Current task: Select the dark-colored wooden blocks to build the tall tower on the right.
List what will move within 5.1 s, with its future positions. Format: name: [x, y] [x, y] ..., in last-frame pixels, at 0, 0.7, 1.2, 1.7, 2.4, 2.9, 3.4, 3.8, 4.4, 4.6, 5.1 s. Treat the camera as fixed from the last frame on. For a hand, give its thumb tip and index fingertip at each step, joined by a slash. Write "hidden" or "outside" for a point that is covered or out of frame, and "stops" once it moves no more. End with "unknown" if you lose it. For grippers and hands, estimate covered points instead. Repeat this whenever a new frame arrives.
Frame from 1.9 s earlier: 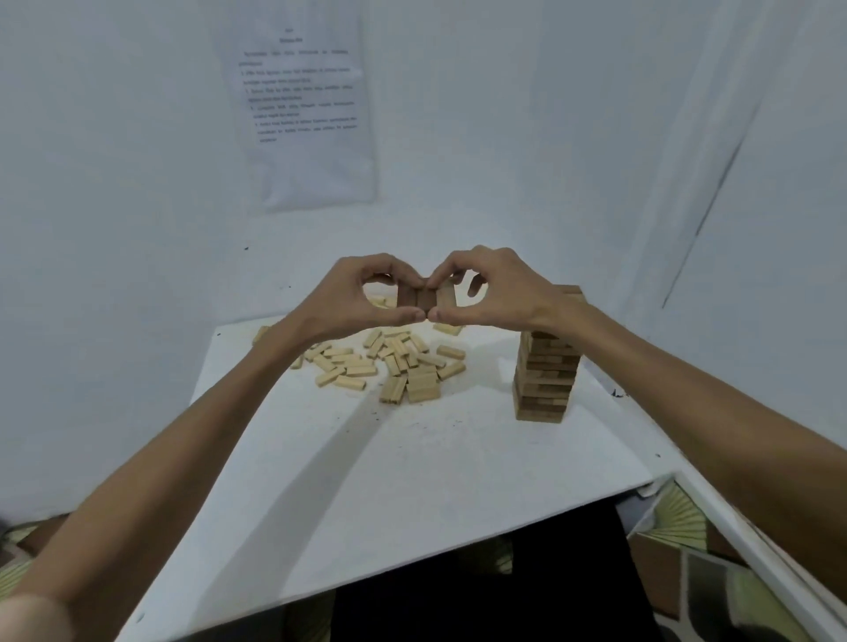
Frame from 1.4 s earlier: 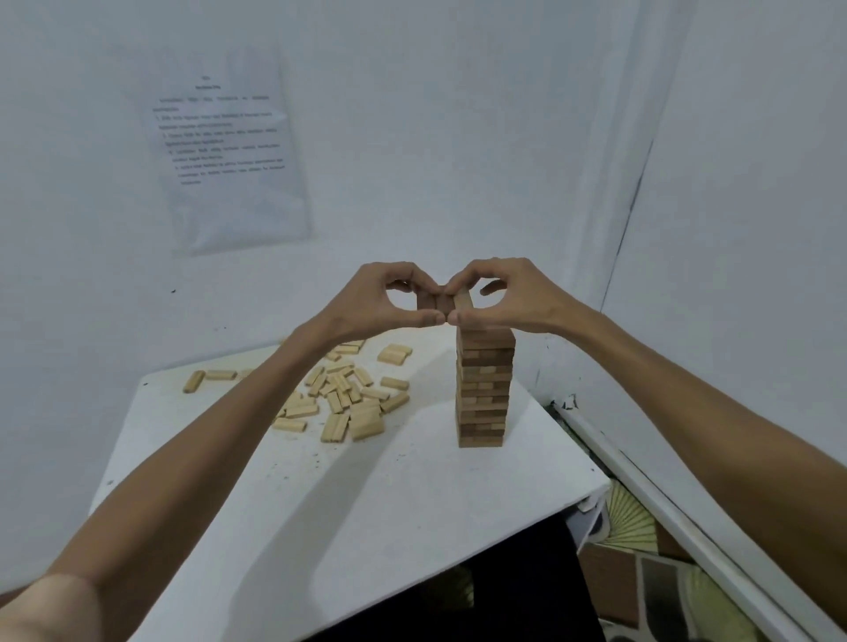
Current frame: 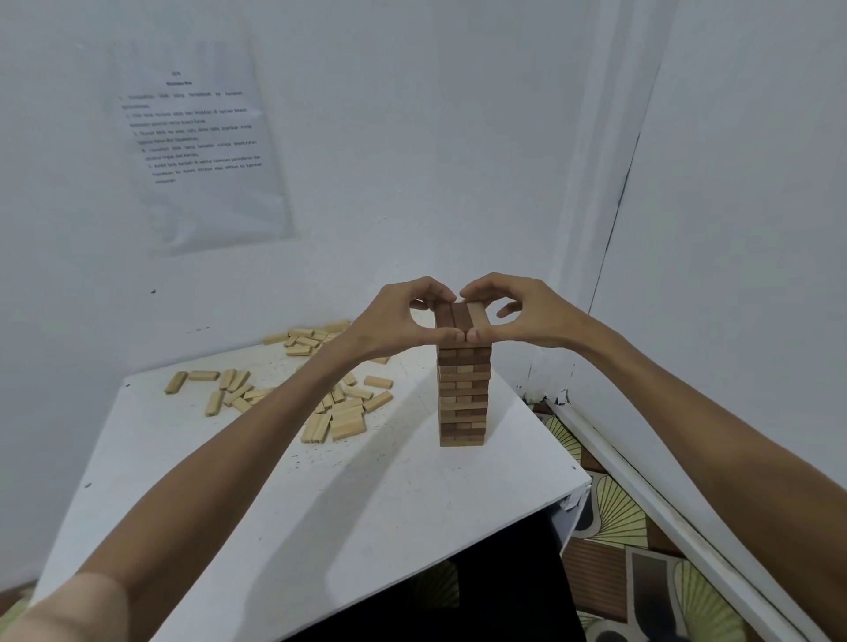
left hand: [462, 333]/[453, 303] [460, 334]/[452, 295] [458, 334]/[450, 295] [463, 333]/[448, 290] [455, 357]/[439, 298] [452, 363]/[437, 300] [451, 362]/[437, 300] [450, 370]/[438, 305] [451, 365]/[434, 302] [450, 366]/[434, 304] [417, 310]/[412, 296]
right hand: [471, 330]/[464, 293] [474, 330]/[464, 290] [475, 330]/[467, 291] [474, 336]/[463, 288] [479, 352]/[471, 297] [477, 358]/[470, 299] [478, 359]/[470, 300] [480, 364]/[470, 306] [477, 363]/[469, 308] [477, 363]/[470, 308] [446, 318]/[448, 283]

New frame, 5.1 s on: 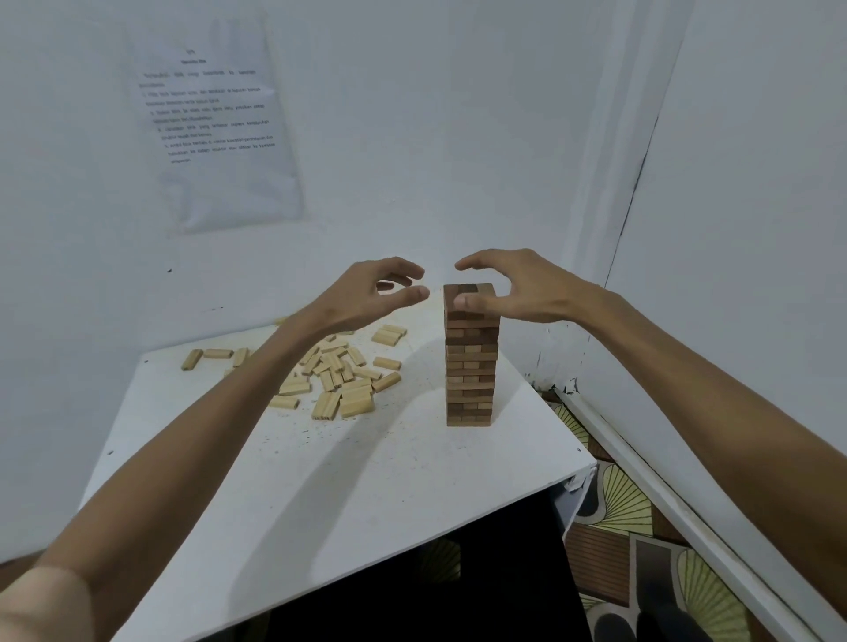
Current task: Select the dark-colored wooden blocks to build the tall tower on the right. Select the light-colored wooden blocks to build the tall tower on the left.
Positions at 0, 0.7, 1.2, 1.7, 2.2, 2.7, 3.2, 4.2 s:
row of three light wooden blocks: [336, 406] [336, 406] [336, 406] [339, 408] [335, 425] [312, 465] [306, 477] [308, 478]
left hand: [427, 289]/[422, 276] [288, 356]/[285, 335] [290, 416]/[290, 396] [333, 418]/[326, 412] [306, 441]/[310, 432] [293, 482]/[291, 473] [304, 505]/[273, 457] [298, 498]/[290, 473]
right hand: [455, 297]/[458, 263] [314, 351]/[309, 313] [338, 400]/[328, 377] [357, 415]/[353, 407] [371, 431]/[364, 419] [332, 473]/[322, 462] [322, 484]/[310, 441] [317, 487]/[308, 459]

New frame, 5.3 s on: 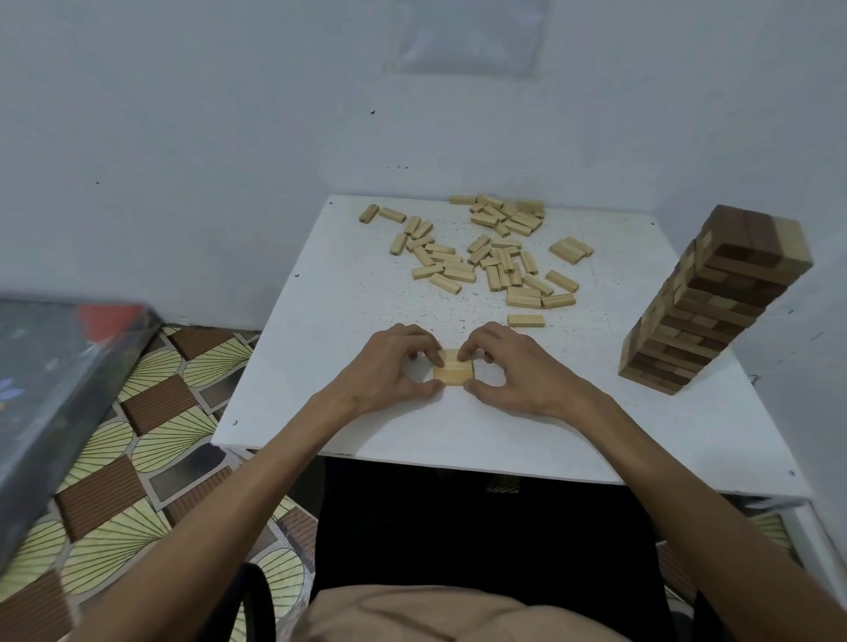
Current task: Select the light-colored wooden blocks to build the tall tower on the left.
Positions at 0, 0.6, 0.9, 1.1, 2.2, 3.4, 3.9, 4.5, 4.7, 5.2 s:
row of three light wooden blocks: [453, 368] [349, 353] [304, 347] stops
left hand: [440, 385]/[436, 368] [339, 377]/[333, 357] [297, 366]/[291, 350] [292, 365]/[286, 348] [292, 366]/[286, 343] [295, 370]/[281, 325] [356, 333]/[349, 298] [471, 317]/[472, 290] [486, 313]/[490, 290] [489, 305]/[508, 290]
right hand: [466, 384]/[462, 362] [368, 366]/[361, 353] [324, 355]/[316, 344] [321, 352]/[312, 341] [321, 354]/[315, 334] [324, 357]/[316, 319] [380, 326]/[376, 304] [524, 329]/[523, 310] [540, 330]/[537, 306] [544, 333]/[541, 310]

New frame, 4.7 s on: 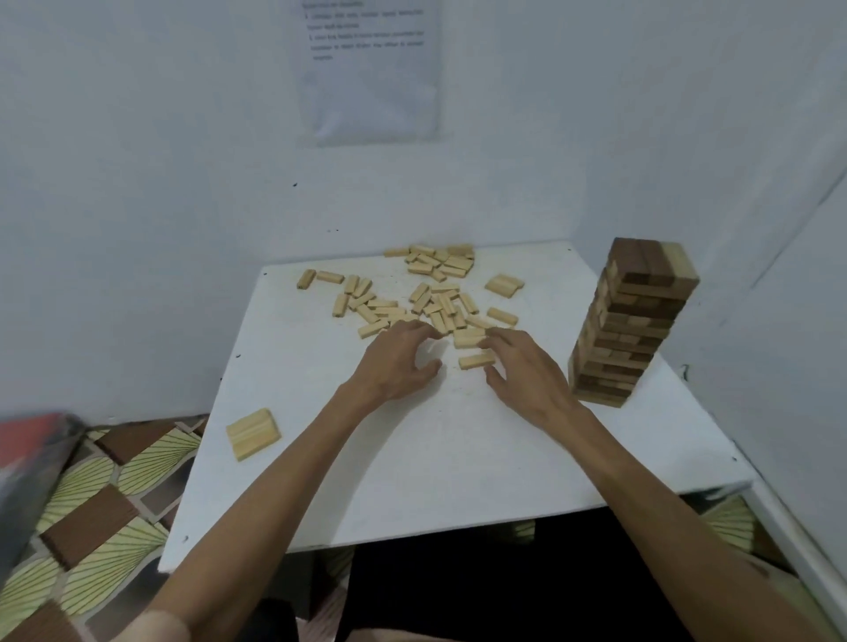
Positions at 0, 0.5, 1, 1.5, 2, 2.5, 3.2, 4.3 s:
row of three light wooden blocks: [472, 345] [474, 352] [474, 361] [451, 381] [410, 422] [403, 416] [400, 424] [397, 424]
left hand: [438, 361]/[438, 337] [439, 352]/[455, 333] [453, 355]/[448, 345] [412, 369]/[419, 362] [371, 428]/[381, 412] [389, 439]/[388, 404] [390, 444]/[383, 399] [399, 446]/[390, 405]
right hand: [492, 367]/[484, 345] [496, 370]/[488, 348] [484, 377]/[486, 349] [461, 399]/[460, 383] [432, 440]/[412, 401] [430, 424]/[421, 398] [412, 446]/[401, 395] [408, 446]/[399, 401]

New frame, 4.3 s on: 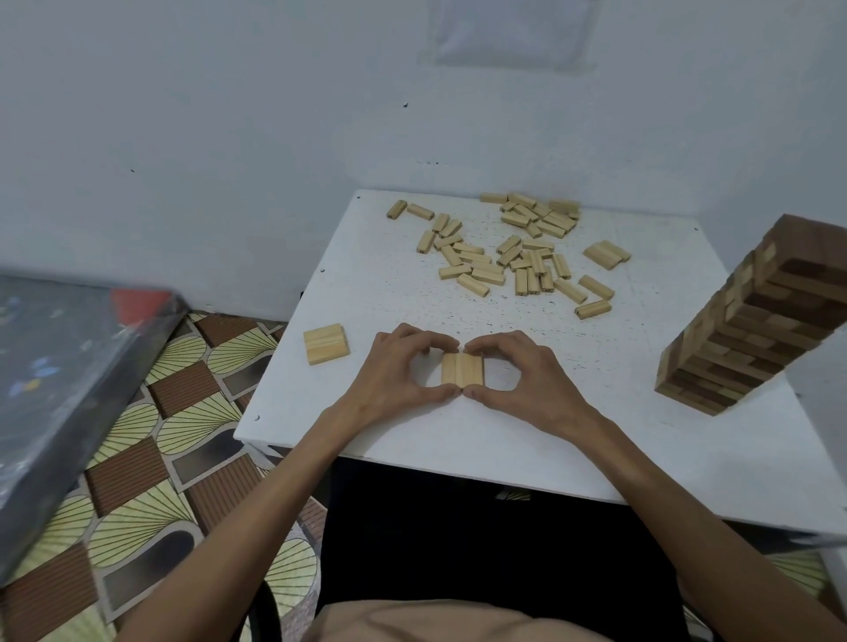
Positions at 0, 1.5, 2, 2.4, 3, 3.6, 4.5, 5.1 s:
row of three light wooden blocks: [462, 369] [317, 336] stops
left hand: [459, 390]/[458, 349] [322, 357]/[295, 307] [323, 356]/[298, 306] [323, 359]/[302, 310] [319, 368]/[298, 310] [324, 361]/[299, 312] [329, 322]/[324, 297] [431, 300]/[431, 275]
right hand: [468, 393]/[468, 348] [332, 355]/[323, 305] [335, 355]/[326, 306] [336, 354]/[329, 308] [336, 361]/[328, 298] [337, 357]/[329, 301] [364, 325]/[360, 300] [485, 302]/[485, 281]

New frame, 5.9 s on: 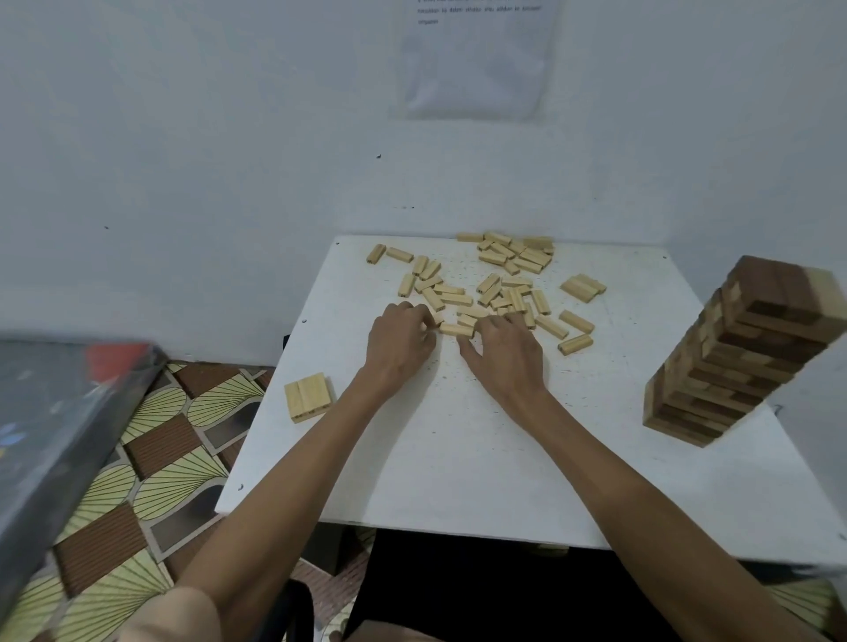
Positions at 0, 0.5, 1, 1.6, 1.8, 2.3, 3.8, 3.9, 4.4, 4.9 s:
row of three light wooden blocks: [457, 327] [455, 328] [459, 370] [450, 421] [449, 420] [445, 421] [440, 421] [440, 420] [442, 421] [435, 421]
left hand: [426, 328]/[428, 325] [413, 336]/[419, 333] [419, 370]/[423, 367] [415, 419]/[431, 391] [433, 435]/[428, 388] [433, 439]/[443, 395] [431, 434]/[427, 403] [430, 435]/[427, 404] [430, 441]/[432, 412] [427, 448]/[423, 415]
right hand: [469, 340]/[484, 342] [459, 333]/[467, 323] [468, 385]/[470, 359] [456, 439]/[457, 380] [455, 436]/[458, 379] [457, 437]/[440, 396] [457, 436]/[445, 404] [457, 436]/[446, 405] [456, 435]/[445, 405] [453, 439]/[443, 419]

